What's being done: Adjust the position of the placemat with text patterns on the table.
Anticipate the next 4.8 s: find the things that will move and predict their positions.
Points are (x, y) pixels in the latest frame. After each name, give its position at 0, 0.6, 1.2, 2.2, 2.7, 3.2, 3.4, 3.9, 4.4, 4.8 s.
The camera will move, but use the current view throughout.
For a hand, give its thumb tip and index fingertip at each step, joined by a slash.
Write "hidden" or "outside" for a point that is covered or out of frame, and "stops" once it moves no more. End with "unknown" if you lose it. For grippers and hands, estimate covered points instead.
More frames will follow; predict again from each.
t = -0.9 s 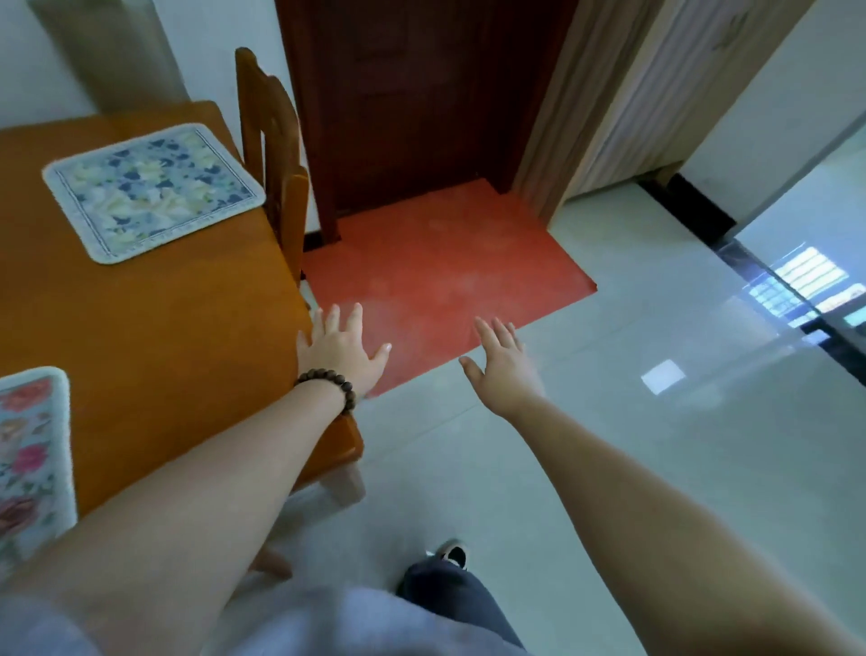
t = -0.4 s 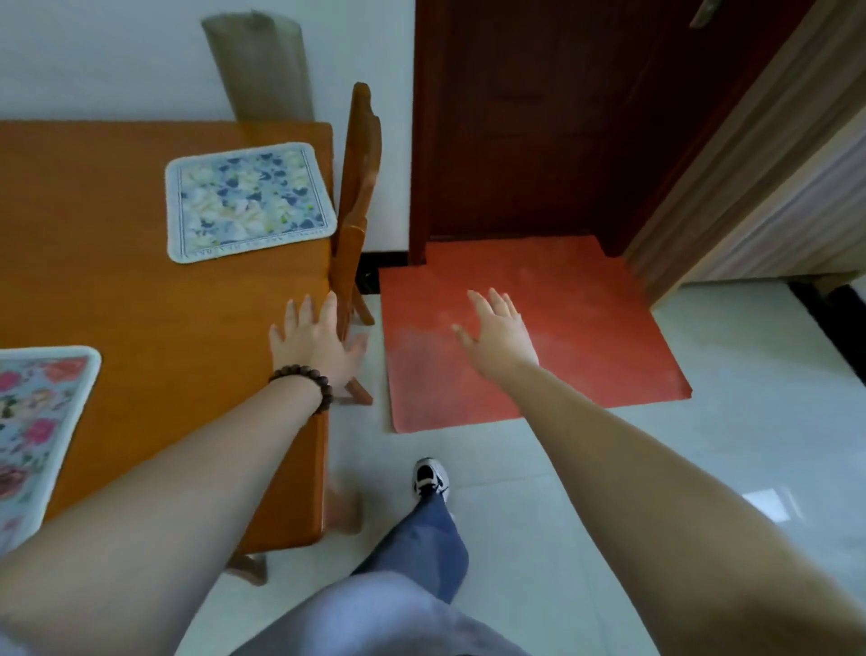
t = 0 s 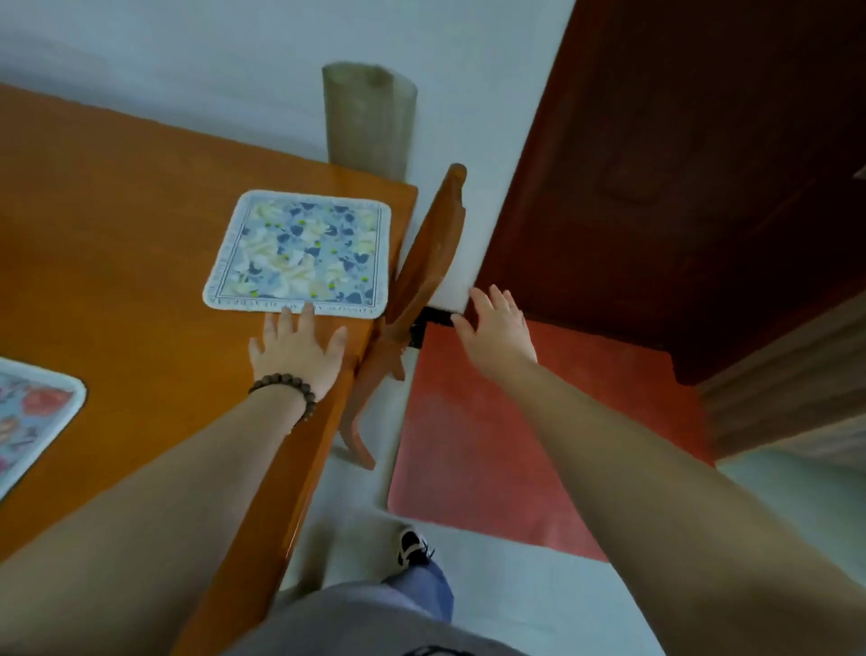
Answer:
blue floral placemat with text border: (303, 253) (303, 253) (319, 251) (269, 264) (272, 258) (278, 264) (276, 261) (268, 268) stops
left hand: (342, 325)/(304, 299) (293, 260)/(243, 256) (285, 251)/(236, 267) (276, 275)/(230, 297) (219, 271)/(158, 280) (270, 286)/(226, 300) (295, 299)/(254, 313) (261, 306)/(208, 308) (230, 268)/(172, 262) (237, 282)/(181, 287)
right hand: (460, 311)/(476, 284) (366, 195)/(366, 174) (334, 200)/(318, 188) (257, 223)/(239, 207) (301, 231)/(293, 202) (276, 233)/(262, 216) (254, 232)/(232, 216) (278, 254)/(240, 223) (349, 282)/(301, 244) (344, 251)/(307, 227)

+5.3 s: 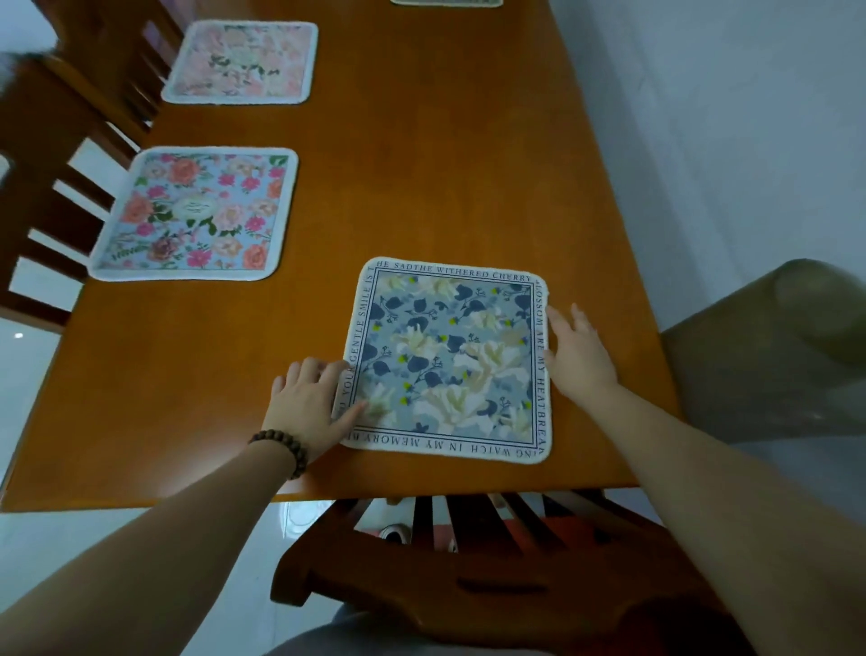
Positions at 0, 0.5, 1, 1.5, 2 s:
blue floral placemat with text border: (448, 353) (470, 362) (464, 374) (467, 384) (470, 383)
left hand: (364, 398)/(345, 364) (432, 422)/(397, 353) (421, 501)/(393, 387) (426, 502)/(393, 397) (437, 487)/(392, 402)
right hand: (537, 344)/(550, 302) (514, 392)/(548, 344) (505, 465)/(546, 378) (513, 487)/(539, 402) (513, 471)/(542, 401)

